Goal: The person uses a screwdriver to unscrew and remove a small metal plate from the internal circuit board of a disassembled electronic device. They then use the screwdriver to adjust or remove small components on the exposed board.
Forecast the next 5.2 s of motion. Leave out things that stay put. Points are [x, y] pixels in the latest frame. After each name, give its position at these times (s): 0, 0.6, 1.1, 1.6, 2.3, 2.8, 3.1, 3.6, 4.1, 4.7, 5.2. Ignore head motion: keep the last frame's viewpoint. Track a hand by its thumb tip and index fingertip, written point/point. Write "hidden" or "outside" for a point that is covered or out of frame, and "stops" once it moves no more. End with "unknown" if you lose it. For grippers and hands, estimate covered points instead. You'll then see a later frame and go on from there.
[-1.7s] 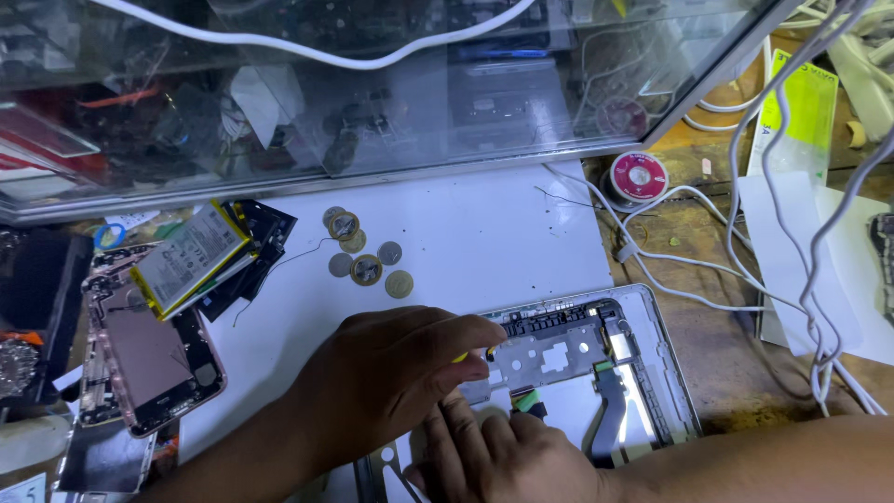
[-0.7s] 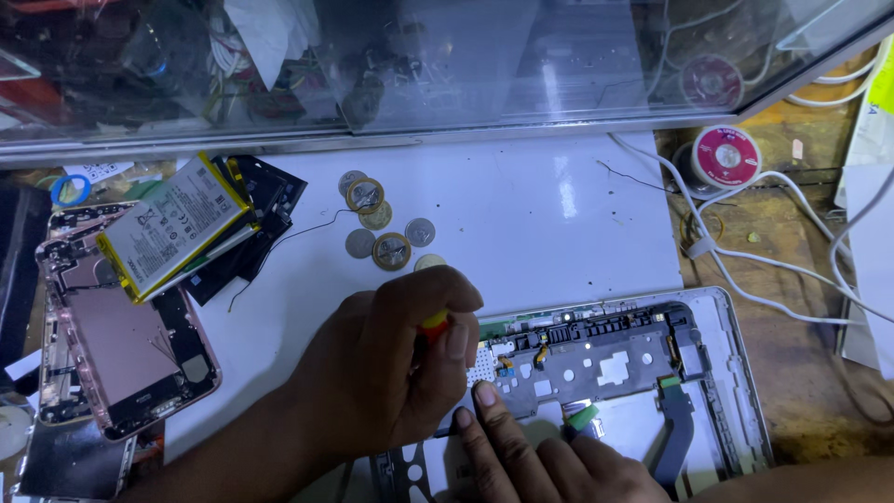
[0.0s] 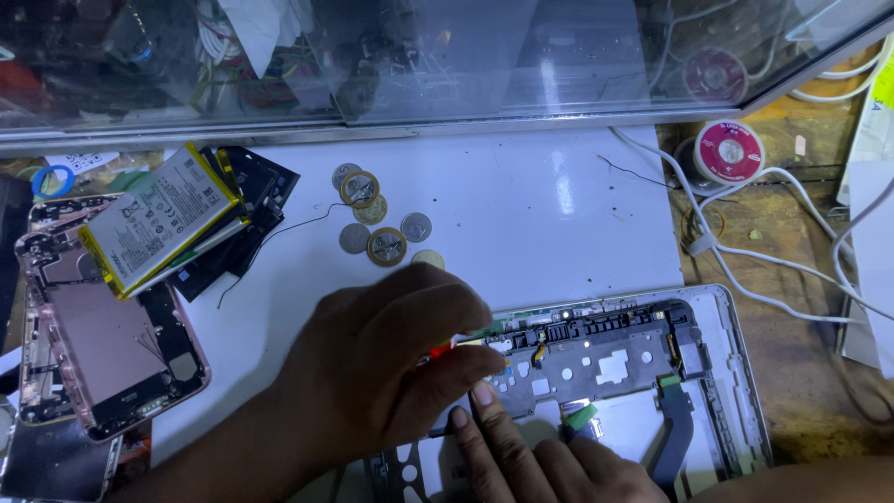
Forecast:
orange and yellow screwdriver: [440, 349] [458, 368] hidden hidden hidden [459, 375] [463, 373] [472, 375] [473, 369] [412, 295] [410, 279]
left hand: [493, 365]/[466, 312] [494, 376]/[511, 313] [512, 390]/[507, 330] [511, 404]/[524, 352] [445, 346]/[468, 325] [472, 386]/[473, 345] [471, 387]/[476, 339] [478, 393]/[502, 336] [479, 386]/[504, 328] [424, 288]/[449, 248] [445, 263]/[450, 229]
right hand: [505, 458]/[476, 410] [505, 460]/[478, 410] [497, 468]/[476, 414] [481, 478]/[487, 419] [497, 455]/[467, 416] [493, 454]/[467, 416] [496, 456]/[469, 421] [497, 457]/[473, 424] [496, 455]/[475, 422] [499, 443]/[481, 414] [491, 440]/[485, 417]

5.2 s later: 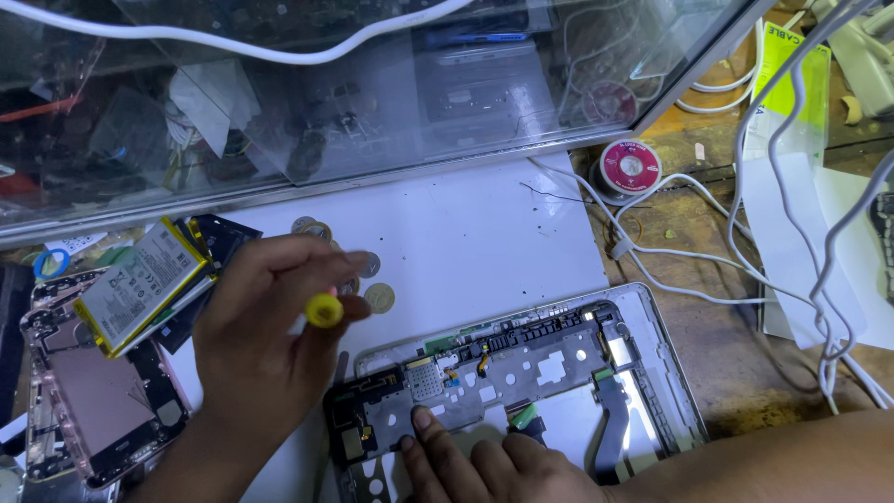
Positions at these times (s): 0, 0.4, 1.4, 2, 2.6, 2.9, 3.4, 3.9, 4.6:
orange and yellow screwdriver: [326, 307] [299, 242] [328, 246] [334, 250] [367, 313] [375, 308] [378, 305] [378, 308] [376, 314]
left hand: [356, 291]/[358, 261] [304, 242]/[285, 213] [325, 246]/[304, 212] [328, 245]/[313, 218] [370, 311]/[353, 262] [374, 303]/[359, 262] [364, 285]/[362, 259] [366, 281]/[360, 255] [362, 288]/[362, 265]
right hand: [436, 457]/[427, 434] [427, 472]/[426, 435] [421, 499]/[427, 439] [422, 497]/[426, 441] [443, 461]/[421, 439] [448, 462]/[419, 440] [449, 461]/[422, 429] [433, 476]/[434, 404] [483, 378]/[458, 361]

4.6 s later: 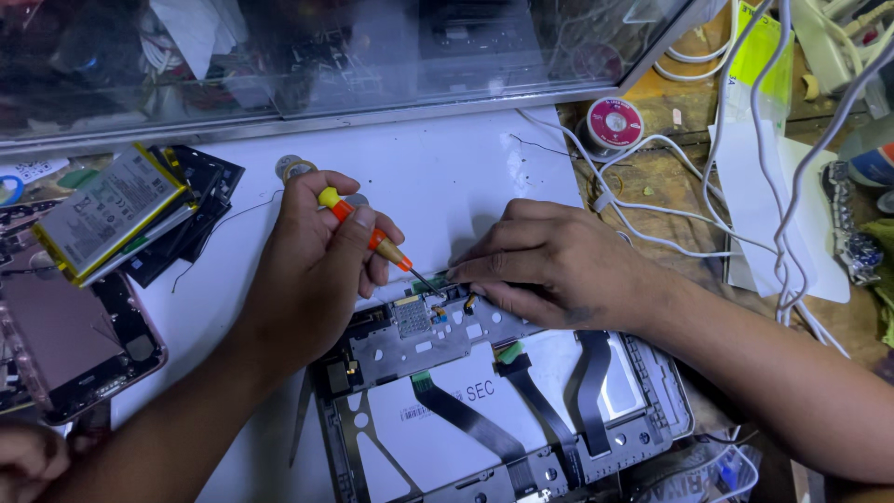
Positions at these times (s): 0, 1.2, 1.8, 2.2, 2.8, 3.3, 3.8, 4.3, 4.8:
orange and yellow screwdriver: [376, 240] [373, 242] [370, 242] [364, 231] [366, 220] [377, 235] [385, 246] [403, 257] [405, 252]
left hand: [364, 210]/[362, 193] [360, 208]/[357, 203] [359, 208]/[352, 201] [347, 199]/[336, 182] [363, 193]/[333, 144] [388, 224]/[369, 176] [398, 239]/[379, 191] [421, 253]/[404, 214] [421, 249]/[405, 210]
right hand: [482, 294]/[458, 279] [482, 304]/[449, 284] [495, 303]/[438, 293] [487, 301]/[440, 292] [487, 308]/[446, 292] [477, 312]/[445, 300] [499, 299]/[444, 301] [503, 299]/[447, 296] [498, 299]/[448, 294]

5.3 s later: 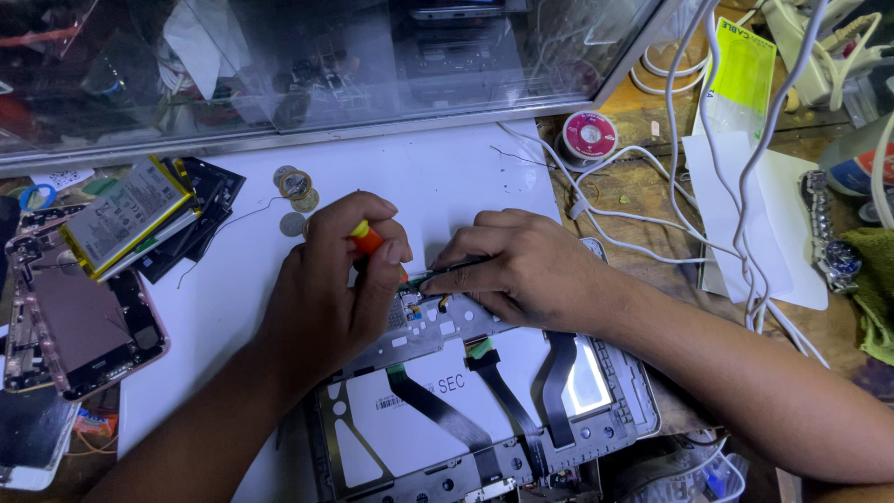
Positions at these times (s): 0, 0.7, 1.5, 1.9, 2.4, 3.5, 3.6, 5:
orange and yellow screwdriver: [374, 249] [411, 282] [365, 231] [352, 215] [358, 219] [361, 228] [360, 235] [359, 236]
left hand: [391, 247]/[378, 204] [439, 312]/[444, 254] [372, 219]/[362, 178] [364, 217]/[351, 180] [373, 227]/[363, 189] [363, 203]/[348, 175] [361, 202]/[347, 179] [364, 198]/[344, 190]
right hand: [467, 302]/[426, 289] [473, 302]/[431, 283] [450, 322]/[434, 278] [445, 312]/[440, 261] [440, 310]/[435, 261] [447, 324]/[427, 266] [440, 323]/[432, 271] [437, 326]/[429, 284]

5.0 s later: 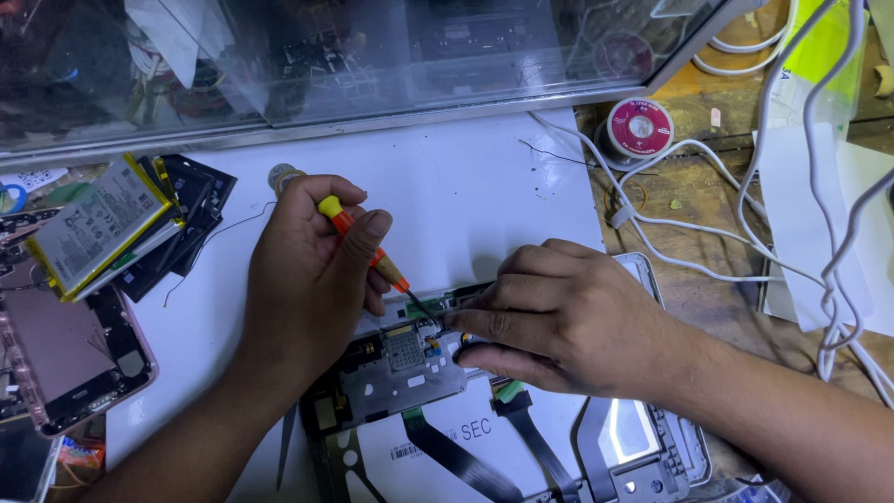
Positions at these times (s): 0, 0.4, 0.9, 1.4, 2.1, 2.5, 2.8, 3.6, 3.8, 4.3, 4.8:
left hand: [384, 219]/[362, 205] [383, 218]/[361, 203] [383, 224]/[357, 198] [385, 221]/[362, 205] [384, 221]/[362, 204] [384, 220]/[365, 202] [376, 211]/[354, 193] [366, 215]/[347, 184] [375, 220]/[364, 194] [394, 237]/[388, 198] [393, 234]/[388, 196]
right hand: [467, 371]/[459, 323] [468, 372]/[449, 328] [469, 371]/[448, 316] [468, 372]/[449, 319] [467, 374]/[448, 331] [467, 374]/[442, 330] [469, 373]/[442, 333] [476, 376]/[445, 337] [472, 375]/[455, 324] [475, 376]/[462, 338] [478, 376]/[462, 337]

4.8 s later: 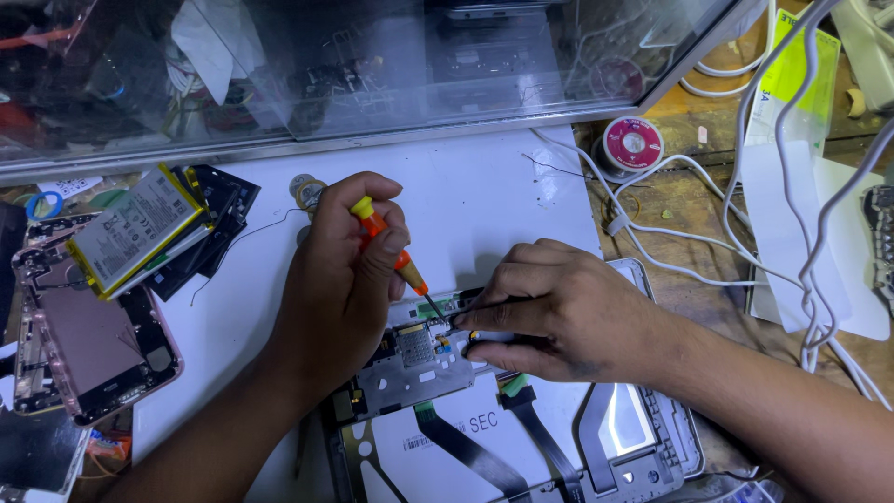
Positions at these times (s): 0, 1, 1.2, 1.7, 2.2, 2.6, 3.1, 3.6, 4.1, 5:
orange and yellow screwdriver: [400, 260] [395, 259] [390, 259] [385, 274] [381, 269] stops
left hand: [400, 231]/[395, 197] [375, 209]/[381, 193] [371, 210]/[377, 199] [361, 230]/[367, 224] stops
right hand: [478, 368]/[464, 331] [474, 366]/[475, 331] [482, 360]/[479, 324] [479, 359]/[485, 328] [478, 361]/[473, 322] [477, 361]/[467, 313] [478, 359]/[466, 311] [477, 363]/[464, 319] stops

